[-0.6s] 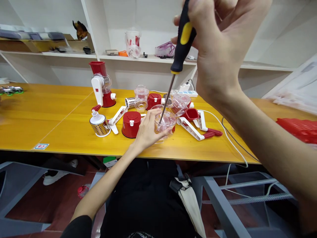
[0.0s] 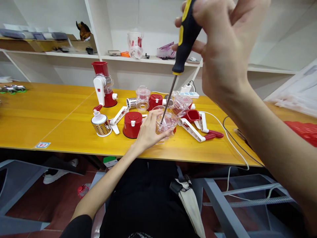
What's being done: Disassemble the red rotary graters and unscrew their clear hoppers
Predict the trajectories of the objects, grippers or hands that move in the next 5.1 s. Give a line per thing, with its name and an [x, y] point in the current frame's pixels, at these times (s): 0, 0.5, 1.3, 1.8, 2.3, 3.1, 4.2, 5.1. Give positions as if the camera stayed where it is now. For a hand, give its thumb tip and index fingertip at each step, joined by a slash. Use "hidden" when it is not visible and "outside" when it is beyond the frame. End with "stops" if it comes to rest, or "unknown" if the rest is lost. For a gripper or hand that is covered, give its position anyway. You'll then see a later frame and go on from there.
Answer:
left hand: [174, 130]/[164, 112] [173, 130]/[164, 112] [173, 130]/[165, 112] [174, 130]/[165, 113] [174, 130]/[165, 112] [166, 119]/[170, 115] [175, 120]/[162, 121] [175, 119]/[164, 123]
right hand: [198, 1]/outside outside outside outside [192, 3]/outside [205, 8]/outside [190, 14]/outside [185, 18]/outside

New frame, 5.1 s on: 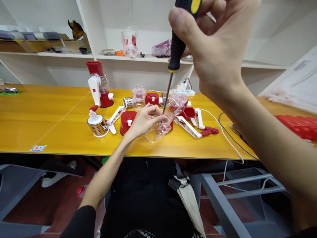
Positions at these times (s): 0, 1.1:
right hand: [172, 16]/outside [191, 4]/outside

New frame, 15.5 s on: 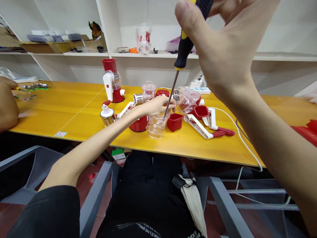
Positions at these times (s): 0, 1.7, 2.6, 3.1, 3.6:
black and yellow screwdriver: [181, 61] [229, 42] [181, 54] [183, 55] [184, 53]
left hand: [177, 107]/[172, 114] [167, 125]/[162, 101] [160, 126]/[164, 113] stops

